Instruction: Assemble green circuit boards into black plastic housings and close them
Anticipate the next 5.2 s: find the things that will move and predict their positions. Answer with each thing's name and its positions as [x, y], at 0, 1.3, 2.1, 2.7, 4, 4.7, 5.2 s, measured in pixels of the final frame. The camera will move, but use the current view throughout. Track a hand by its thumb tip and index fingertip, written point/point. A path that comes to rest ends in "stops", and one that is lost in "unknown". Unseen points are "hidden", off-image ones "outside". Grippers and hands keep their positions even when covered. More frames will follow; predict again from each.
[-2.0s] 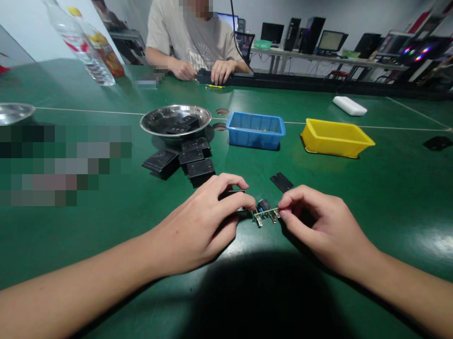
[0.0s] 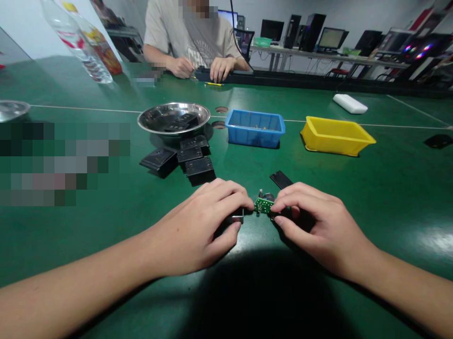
green circuit board: [264, 204] [256, 213] [255, 209] [265, 200] [268, 202] [267, 202] [275, 206]
black plastic housing: [236, 215] [222, 214] [223, 210] [231, 201] [237, 206] stops
left hand: [239, 221]/[254, 213] [243, 212]/[240, 220] [240, 212]/[239, 215] [234, 212]/[241, 185] [244, 216]/[247, 201] [244, 218]/[247, 203] [236, 218]/[247, 199]
right hand: [281, 218]/[271, 215] [279, 221]/[275, 224] [278, 219]/[264, 221] [288, 207]/[277, 198] [286, 214]/[272, 202] [282, 209]/[274, 203] [285, 201]/[279, 204]

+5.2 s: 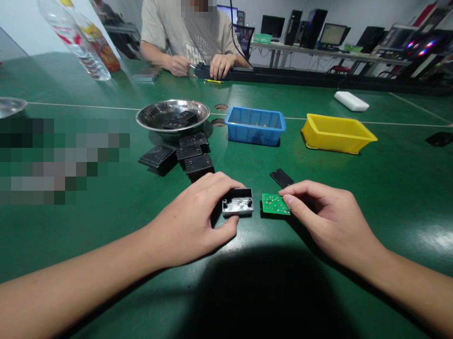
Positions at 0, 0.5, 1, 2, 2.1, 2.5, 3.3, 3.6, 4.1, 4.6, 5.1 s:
green circuit board: [275, 204] [272, 203] [272, 202] [267, 196] stops
black plastic housing: [237, 202] [237, 202] [237, 201] [237, 198] [237, 198] [237, 198] [239, 196] stops
flat black cover plate: [282, 177] [282, 177] [282, 177] [282, 177] [282, 177] [280, 177] [286, 191] [271, 232] [263, 233] [262, 230] [263, 229]
left hand: [235, 216]/[247, 197] [232, 215]/[246, 195] [233, 215]/[246, 195] [232, 212]/[246, 189] [233, 211]/[245, 189] [233, 211]/[246, 189] [232, 209]/[245, 180] [239, 228]/[253, 202] [250, 252]/[259, 237] [247, 246]/[256, 229] [247, 248]/[259, 227]
right hand: [286, 199]/[279, 202] [286, 199]/[277, 196] [281, 213]/[273, 200] [286, 210]/[273, 203] [291, 201]/[280, 192] [285, 195]/[281, 190] [292, 200]/[292, 185] [279, 227]/[279, 215] [272, 246]/[265, 220] [272, 254]/[267, 216] [273, 252]/[269, 219]

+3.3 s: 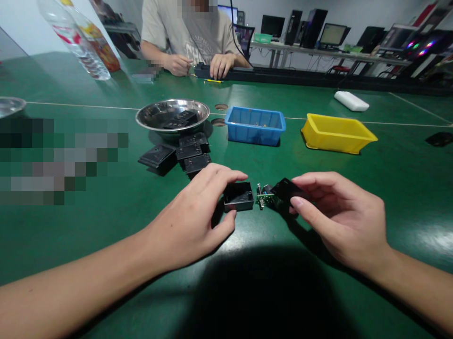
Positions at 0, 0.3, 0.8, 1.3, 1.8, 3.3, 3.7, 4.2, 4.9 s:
flat black cover plate: [286, 191] [271, 232] [263, 233] [262, 230] [263, 230] [266, 235] [265, 243] [264, 242] [264, 239]
left hand: [232, 209]/[245, 180] [239, 228]/[253, 202] [250, 252]/[259, 238] [247, 246]/[256, 230] [247, 248]/[259, 227] [247, 248]/[265, 228] [252, 256]/[266, 239] [255, 259]/[269, 244] [249, 241]/[250, 246]
right hand: [292, 201]/[292, 186] [279, 227]/[280, 215] [272, 247]/[265, 220] [272, 255]/[267, 216] [273, 252]/[269, 219] [270, 262]/[259, 224] [270, 253]/[261, 234] [271, 251]/[269, 252] [267, 253]/[255, 234]

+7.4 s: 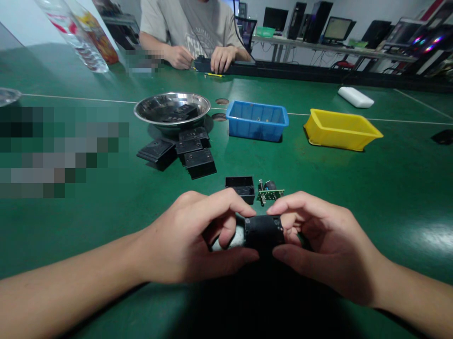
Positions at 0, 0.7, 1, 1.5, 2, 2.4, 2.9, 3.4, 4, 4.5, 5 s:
flat black cover plate: [264, 233] [264, 233] [266, 235] [266, 233] [267, 233] [267, 231] [266, 232] [265, 233] [264, 233] [262, 238] [261, 244]
left hand: [248, 250]/[254, 224] [253, 254]/[253, 228] [252, 243]/[248, 239] [249, 250]/[256, 237] [248, 254]/[260, 234] [243, 250]/[261, 229] [240, 250]/[259, 232] [239, 249]/[265, 231] [248, 253]/[270, 229] [251, 258]/[272, 238] [250, 262]/[267, 247]
right hand: [271, 254]/[266, 222] [272, 258]/[265, 225] [272, 244]/[277, 249] [275, 229]/[285, 252] [278, 225]/[287, 254] [280, 222]/[291, 257] [283, 224]/[290, 254] [280, 228]/[287, 255] [279, 229]/[287, 255] [280, 233]/[289, 260] [295, 195]/[289, 192]

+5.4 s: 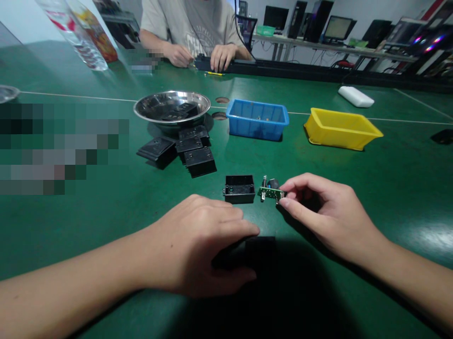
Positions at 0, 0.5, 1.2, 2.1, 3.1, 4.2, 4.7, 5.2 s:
black plastic housing: [239, 189] [239, 189] [242, 196] [242, 196] [245, 197] [244, 195] [244, 200] [246, 201]
left hand: [248, 267]/[256, 247] [233, 201]/[238, 171] [233, 208]/[241, 187] [238, 209]/[241, 190] [240, 210]/[245, 190] [236, 206]/[245, 189] [238, 210]/[243, 192] [247, 215]/[244, 198]
right hand: [283, 201]/[280, 196] [283, 206]/[282, 201] [286, 210]/[285, 210] [285, 211]/[283, 212] [286, 210]/[286, 211] [284, 196]/[279, 200] [284, 196]/[289, 208] [283, 196]/[287, 208]

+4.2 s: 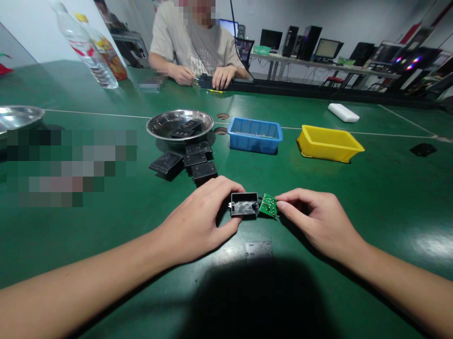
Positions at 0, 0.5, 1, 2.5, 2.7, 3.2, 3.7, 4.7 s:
green circuit board: [268, 206] [272, 207] [273, 207] [272, 206] [273, 206] [280, 202] [263, 215] [260, 216]
black plastic housing: [244, 204] [245, 208] [246, 209] [244, 210] [245, 210] [245, 206] [243, 214] [242, 215]
left hand: [237, 214]/[245, 199] [239, 218]/[243, 202] [247, 222]/[244, 207] [245, 220]/[245, 207] [245, 220]/[245, 205] [246, 217]/[248, 200] [251, 221]/[257, 202] [251, 226]/[256, 204]
right hand: [279, 205]/[275, 208] [279, 205]/[284, 215] [279, 205]/[282, 216] [275, 217]/[271, 203] [274, 216]/[270, 206] [279, 213]/[272, 191] [268, 227]/[259, 200] [274, 230]/[270, 211]

